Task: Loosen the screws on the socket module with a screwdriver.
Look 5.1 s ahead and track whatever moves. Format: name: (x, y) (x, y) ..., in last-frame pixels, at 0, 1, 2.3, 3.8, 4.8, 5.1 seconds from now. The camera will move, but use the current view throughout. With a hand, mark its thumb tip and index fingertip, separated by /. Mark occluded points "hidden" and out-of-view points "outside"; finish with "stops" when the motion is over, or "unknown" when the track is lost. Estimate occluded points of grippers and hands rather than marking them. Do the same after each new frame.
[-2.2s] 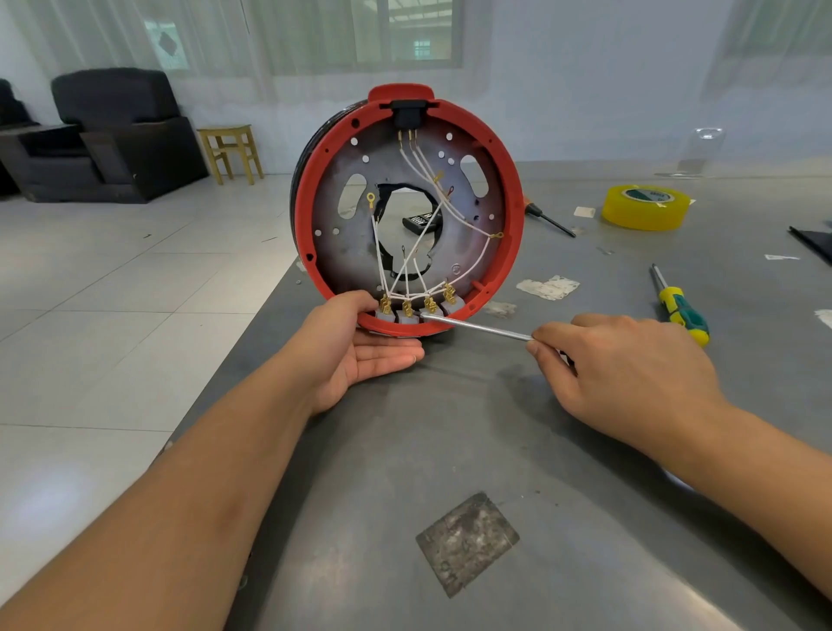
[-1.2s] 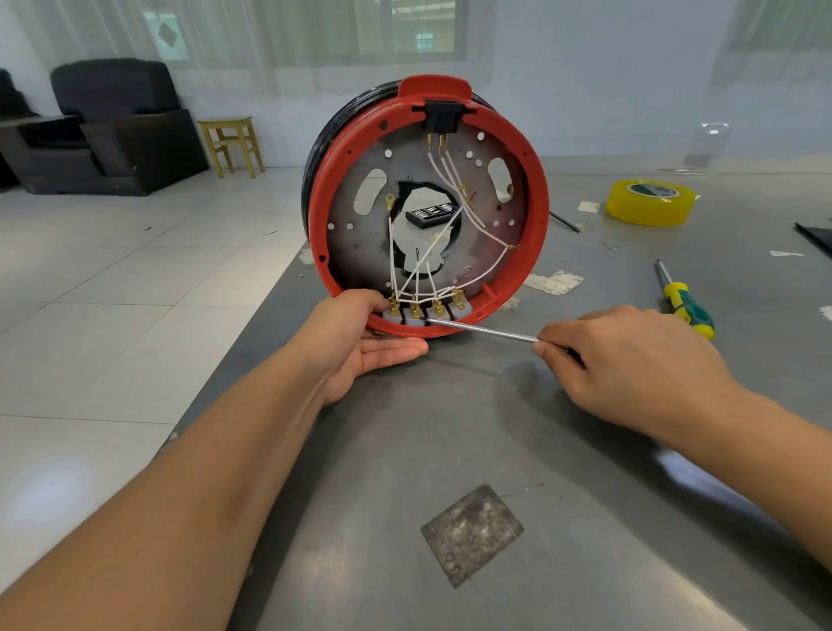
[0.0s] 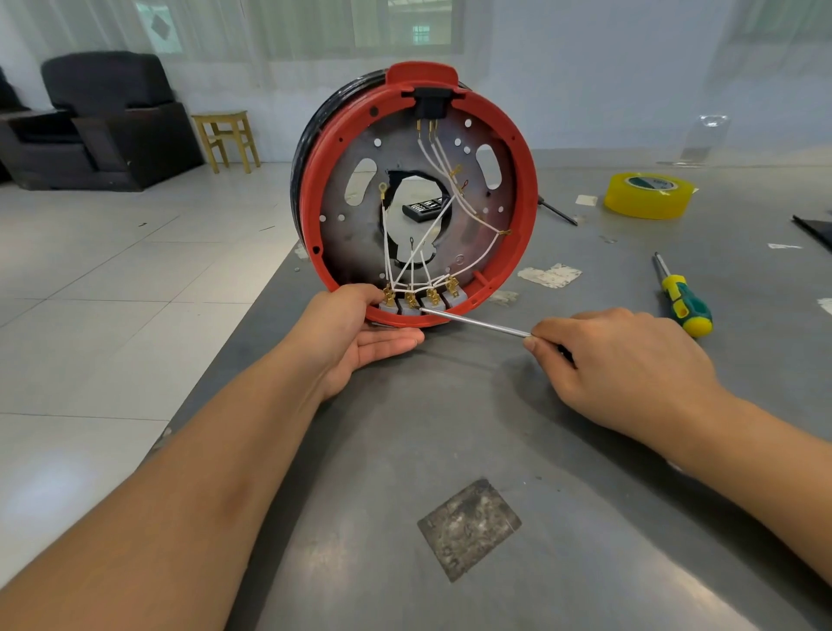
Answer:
round red and black appliance housing: (415, 198) (418, 197) (413, 198) (381, 188) (378, 186) (374, 186)
left hand: (382, 299)/(392, 307) (385, 303)/(397, 312) (383, 304)/(397, 311) (385, 297)/(406, 301) (393, 297)/(415, 299) (394, 295)/(419, 294)

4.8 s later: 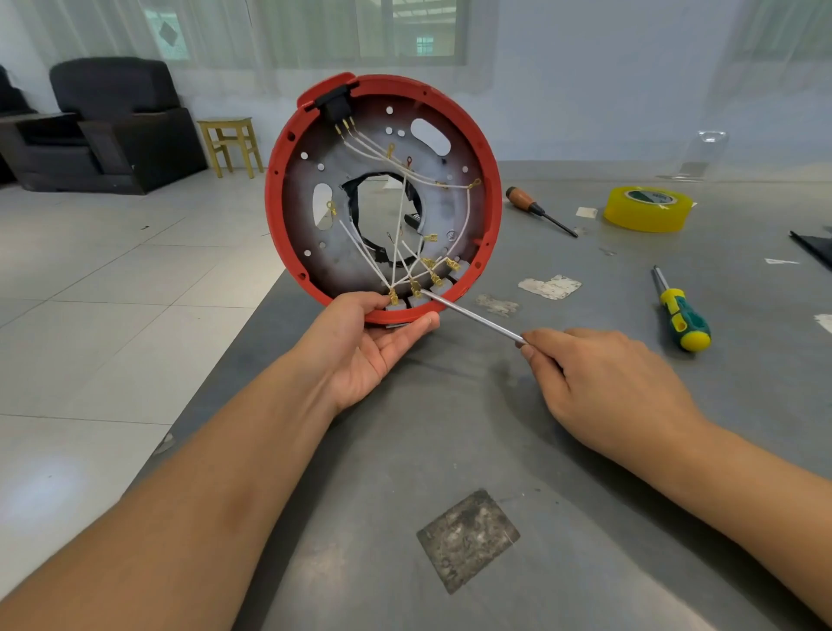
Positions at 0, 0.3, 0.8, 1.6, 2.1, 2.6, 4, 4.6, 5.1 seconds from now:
round red and black appliance housing: (382, 198) (378, 197) (419, 205) (431, 213) (431, 213) (427, 211) (438, 214) (424, 210) (409, 207)
long screwdriver with green and black handle: (532, 345) (529, 344) (532, 351) (534, 354) (538, 353) (538, 344) (543, 360) (538, 350) (534, 342)
left hand: (395, 307)/(417, 308) (396, 305)/(421, 304) (403, 304)/(421, 316) (389, 312)/(399, 336) (397, 312)/(409, 330) (396, 312)/(414, 329) (403, 313)/(410, 327) (399, 311)/(411, 328) (394, 309)/(416, 327)
right hand: (526, 344)/(521, 345) (524, 343)/(521, 347) (524, 349)/(526, 359) (527, 353)/(519, 356) (527, 348)/(525, 354) (532, 342)/(526, 350) (531, 353)/(535, 376) (530, 353)/(532, 352) (525, 343)/(532, 343)

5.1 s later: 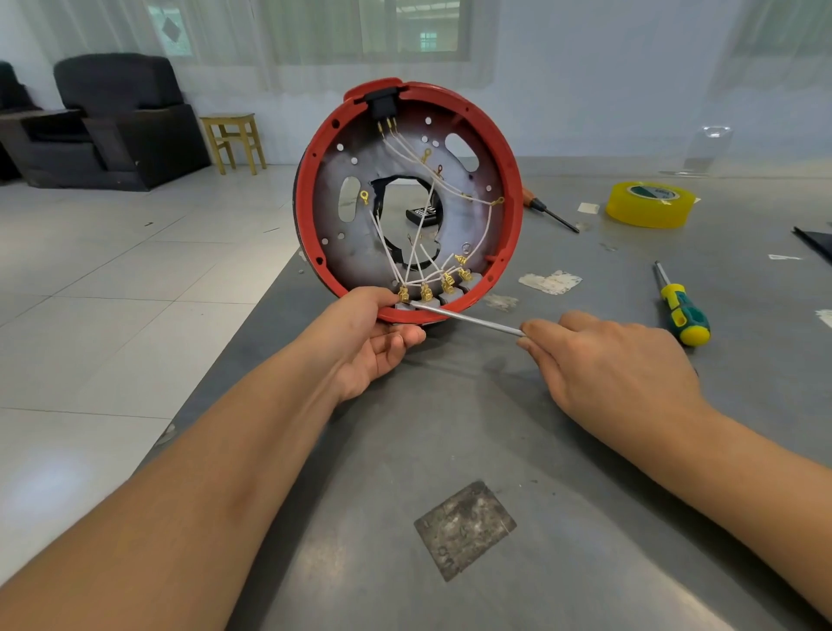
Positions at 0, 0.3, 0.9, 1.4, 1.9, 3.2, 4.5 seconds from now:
round red and black appliance housing: (408, 202) (406, 202) (420, 203) (425, 204) (428, 205) (396, 201) (403, 204)
long screwdriver with green and black handle: (532, 336) (535, 327) (538, 339) (543, 337) (539, 344) hidden (630, 322)
right hand: (523, 337)/(531, 337) (527, 331)/(539, 336) (530, 337)/(530, 339) (533, 334)/(530, 338) (530, 341)/(521, 338) (513, 344)/(525, 358) (634, 321)/(628, 322)

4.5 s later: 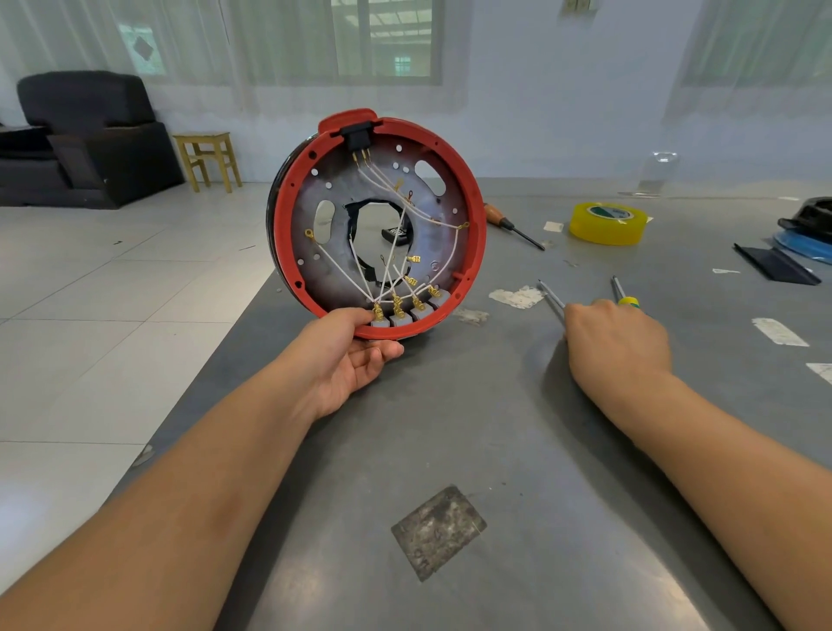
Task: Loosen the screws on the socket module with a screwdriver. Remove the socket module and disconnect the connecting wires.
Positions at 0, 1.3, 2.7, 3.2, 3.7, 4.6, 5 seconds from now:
round red and black appliance housing: (377, 226) (407, 233) (418, 233) (433, 260) (435, 297) stops
long screwdriver with green and black handle: (585, 333) (650, 331) stops
white wire with brass terminals: (374, 301) (374, 301) (412, 304) (458, 287) (465, 288) (482, 249) (458, 257)
left hand: (373, 318)/(388, 327) (401, 323)/(416, 337) (404, 323)/(421, 337) (401, 305)/(403, 344) (394, 291)/(384, 378) (462, 258)/(461, 263) (435, 255)/(440, 260)
right hand: (592, 331)/(588, 332) (584, 305)/(595, 277) (449, 286)/(441, 282) (476, 286)/(472, 292) (471, 281)/(465, 291) (477, 262)/(479, 255) (493, 257)/(487, 260)

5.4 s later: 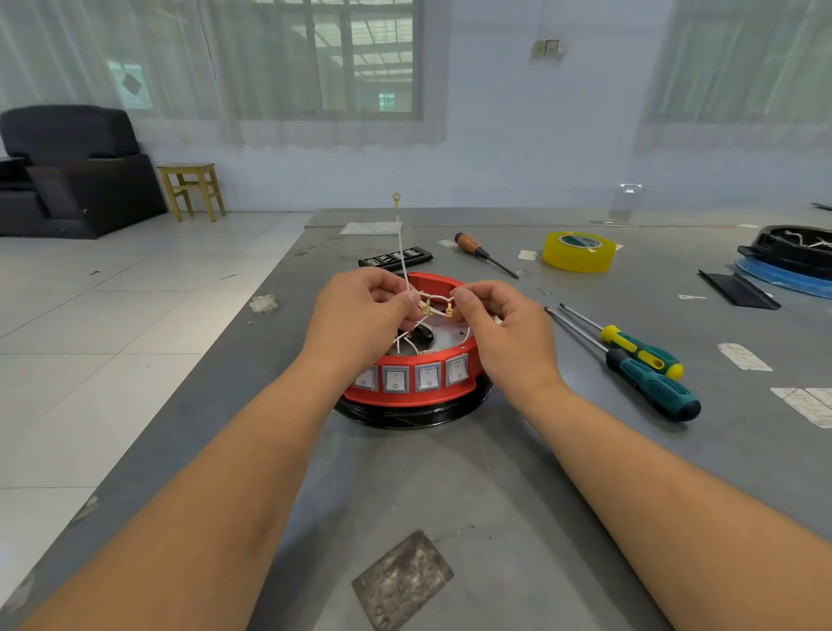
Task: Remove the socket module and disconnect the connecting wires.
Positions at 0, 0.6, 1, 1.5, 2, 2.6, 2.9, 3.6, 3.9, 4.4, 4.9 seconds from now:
round red and black appliance housing: (410, 346) (410, 346) (410, 346) (410, 346) (410, 346) (410, 346) (410, 346) (410, 346) (386, 323) (400, 282) (420, 241)
white wire with brass terminals: (416, 294) (438, 289) (448, 271) (524, 272) (565, 283) (541, 289) (550, 279) (557, 280) stops
left hand: (412, 293)/(411, 296) (428, 307)/(444, 279) (414, 293)/(431, 298) (478, 342)/(458, 325) (454, 321)/(430, 330) (454, 322)/(431, 328) (454, 322)/(430, 330) (453, 324)/(437, 323) (407, 312)/(396, 289) (357, 305)/(318, 275) (374, 292)/(331, 231)
right hand: (459, 291)/(454, 291) (446, 289)/(436, 284) (471, 284)/(453, 280) (523, 269)/(519, 273) (572, 286)/(569, 287) (539, 282)/(542, 284) (510, 295)/(522, 298) (489, 277)/(488, 273) (458, 289)/(453, 333) (464, 284)/(457, 278) (452, 305)/(495, 278)

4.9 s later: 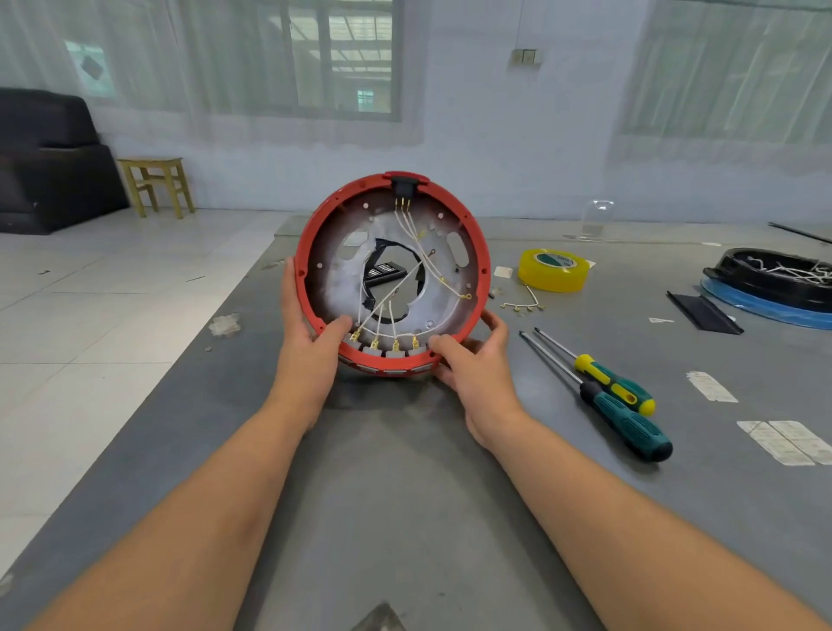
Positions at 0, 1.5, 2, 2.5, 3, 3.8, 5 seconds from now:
round red and black appliance housing: (393, 275) (360, 270) (324, 260) (321, 264) (313, 255) (317, 260) (337, 268)
long screwdriver with green and black handle: (593, 393) (577, 402) (511, 359) (484, 337) (425, 350) (416, 315) (402, 319)
left hand: (344, 321)/(297, 256) (377, 348)/(373, 334) (355, 337)/(334, 326) (350, 333)/(338, 329) (338, 336)/(340, 325) (336, 340)/(292, 316) (348, 349)/(307, 326)
right hand: (426, 339)/(471, 306) (515, 375)/(517, 367) (498, 349)/(495, 349) (473, 316)/(465, 310) (415, 383)/(418, 316) (457, 331)/(467, 296) (440, 312)/(449, 303)

